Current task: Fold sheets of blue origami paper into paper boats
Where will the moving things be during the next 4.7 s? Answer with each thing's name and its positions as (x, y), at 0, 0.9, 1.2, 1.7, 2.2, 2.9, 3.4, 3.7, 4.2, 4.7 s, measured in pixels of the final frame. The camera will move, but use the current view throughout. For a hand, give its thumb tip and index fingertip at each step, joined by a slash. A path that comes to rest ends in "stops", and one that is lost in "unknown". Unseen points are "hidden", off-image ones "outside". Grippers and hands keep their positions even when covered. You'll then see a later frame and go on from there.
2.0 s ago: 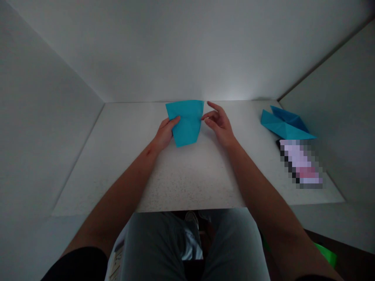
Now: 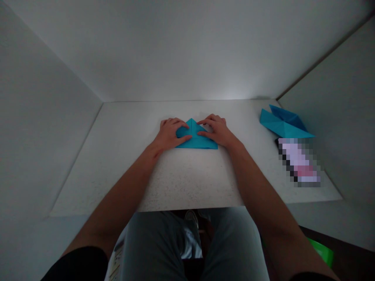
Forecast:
blue origami paper: (194, 136) (193, 135) (192, 137) (196, 136) (195, 138) (199, 138) (201, 138) (194, 126) (199, 128) (202, 132)
left hand: (190, 136)/(188, 128) (190, 144)/(192, 126) (187, 131)/(188, 121) (189, 138)/(190, 128) (190, 138)/(187, 127) (192, 146)/(189, 130) (191, 142)/(187, 131) (183, 120)/(180, 122) (181, 132)/(185, 131) (190, 146)/(191, 141)
right hand: (197, 131)/(196, 125) (200, 141)/(195, 131) (201, 131)/(197, 126) (207, 127)/(203, 126) (198, 132)/(198, 123) (202, 132)/(207, 124) (202, 127)/(206, 126) (204, 125)/(204, 119) (215, 123)/(209, 120) (211, 123)/(209, 120)

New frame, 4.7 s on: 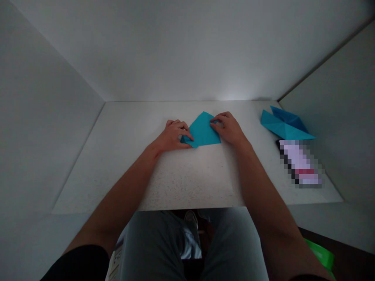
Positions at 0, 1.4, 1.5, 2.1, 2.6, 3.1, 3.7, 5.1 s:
blue origami paper: (203, 132) (201, 134) (201, 134) (203, 135) (203, 134) (202, 134) (204, 137) (208, 125)
left hand: (191, 147)/(192, 141) (195, 150)/(196, 131) (196, 150)/(196, 131) (196, 151)/(196, 132) (196, 150)/(196, 132) (195, 149)/(194, 129) (195, 150)/(194, 133) (189, 124)/(184, 115)
right hand: (212, 124)/(210, 121) (207, 127)/(210, 119) (207, 128)/(209, 119) (211, 124)/(212, 113) (208, 124)/(205, 123) (209, 124)/(208, 123) (208, 127)/(209, 118) (221, 109)/(223, 95)

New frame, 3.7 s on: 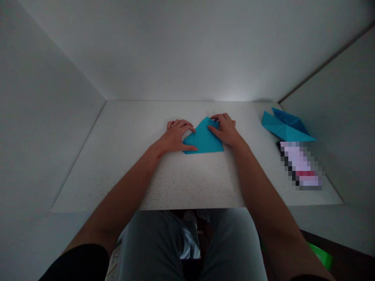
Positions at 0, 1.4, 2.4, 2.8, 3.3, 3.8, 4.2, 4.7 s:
blue origami paper: (204, 137) (210, 126) (197, 112) (200, 116) (201, 121) (203, 113) (203, 114) (200, 107)
left hand: (196, 150)/(195, 133) (191, 124)/(185, 115) (181, 112)/(176, 112) (185, 116)/(181, 112) (181, 112)/(182, 115) (180, 114)/(181, 107) (182, 115)/(180, 107) (180, 112)/(176, 113)
right hand: (209, 127)/(210, 119) (223, 110)/(225, 96) (226, 108)/(218, 110) (219, 112)/(221, 113) (220, 110)/(220, 110) (224, 109)/(220, 103) (221, 111)/(220, 104) (216, 113)/(218, 115)

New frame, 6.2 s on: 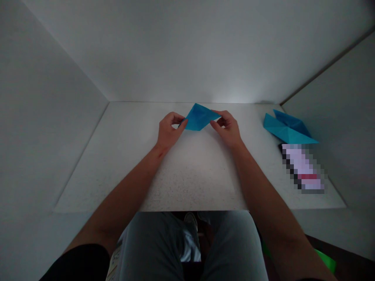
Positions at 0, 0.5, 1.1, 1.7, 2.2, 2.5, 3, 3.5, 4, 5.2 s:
blue origami paper: (199, 117) (198, 125) (198, 130) (199, 132) (198, 132) (199, 135) (198, 134) (202, 127) (204, 130) (196, 115)
left hand: (189, 119)/(183, 120) (198, 138)/(194, 115) (190, 137)/(194, 129) (193, 140)/(195, 129) (190, 136)/(195, 130) (190, 132)/(193, 125) (191, 133)/(185, 126) (191, 126)/(186, 119) (194, 127)/(191, 117) (189, 118)/(186, 122)
right hand: (209, 121)/(209, 112) (199, 138)/(192, 125) (203, 141)/(195, 130) (200, 140)/(197, 130) (203, 140)/(197, 130) (205, 132)/(201, 126) (203, 133)/(207, 129) (207, 125)/(211, 122) (207, 121)/(209, 122) (207, 122)/(205, 125)

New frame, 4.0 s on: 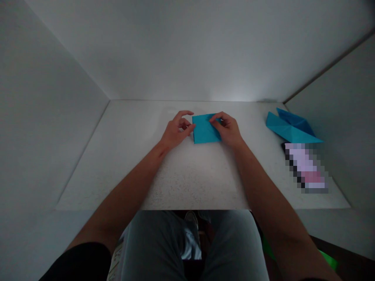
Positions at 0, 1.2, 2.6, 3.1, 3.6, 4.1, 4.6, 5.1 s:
blue origami paper: (206, 129) (197, 113) (205, 125) (205, 125) (204, 127) (201, 131) (199, 126) (197, 130)
left hand: (195, 126)/(192, 116) (190, 116)/(187, 120) (198, 131)/(198, 122) (199, 133)/(200, 123) (199, 130)/(200, 124) (196, 125)/(194, 125) (202, 139)/(199, 119) (199, 129)/(197, 129)
right hand: (208, 119)/(210, 121) (208, 121)/(207, 124) (213, 116)/(215, 110) (209, 119)/(215, 102) (207, 122)/(201, 114) (201, 129)/(200, 128) (204, 126)/(201, 120) (201, 128)/(203, 131)

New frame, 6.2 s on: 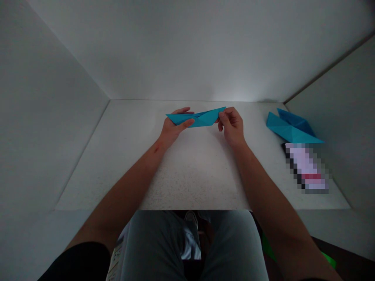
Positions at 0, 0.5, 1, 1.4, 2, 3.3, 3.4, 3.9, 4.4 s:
blue origami paper: (199, 119) (199, 123) (202, 120) (205, 119) (200, 119) (223, 92) (245, 87) (278, 138) (280, 138)
left hand: (194, 121)/(190, 110) (196, 122)/(192, 119) (181, 107)/(186, 112) (182, 108)/(188, 113) (178, 107)/(184, 113) (181, 110)/(186, 118) (183, 112)/(188, 120) (190, 120)/(193, 126) (195, 133)/(193, 127)
right hand: (220, 113)/(221, 117) (206, 124)/(209, 128) (220, 113)/(210, 127) (231, 109)/(214, 110) (221, 111)/(215, 110) (240, 109)/(238, 108) (259, 112)/(256, 111) (300, 149)/(299, 146) (296, 164)/(299, 155)

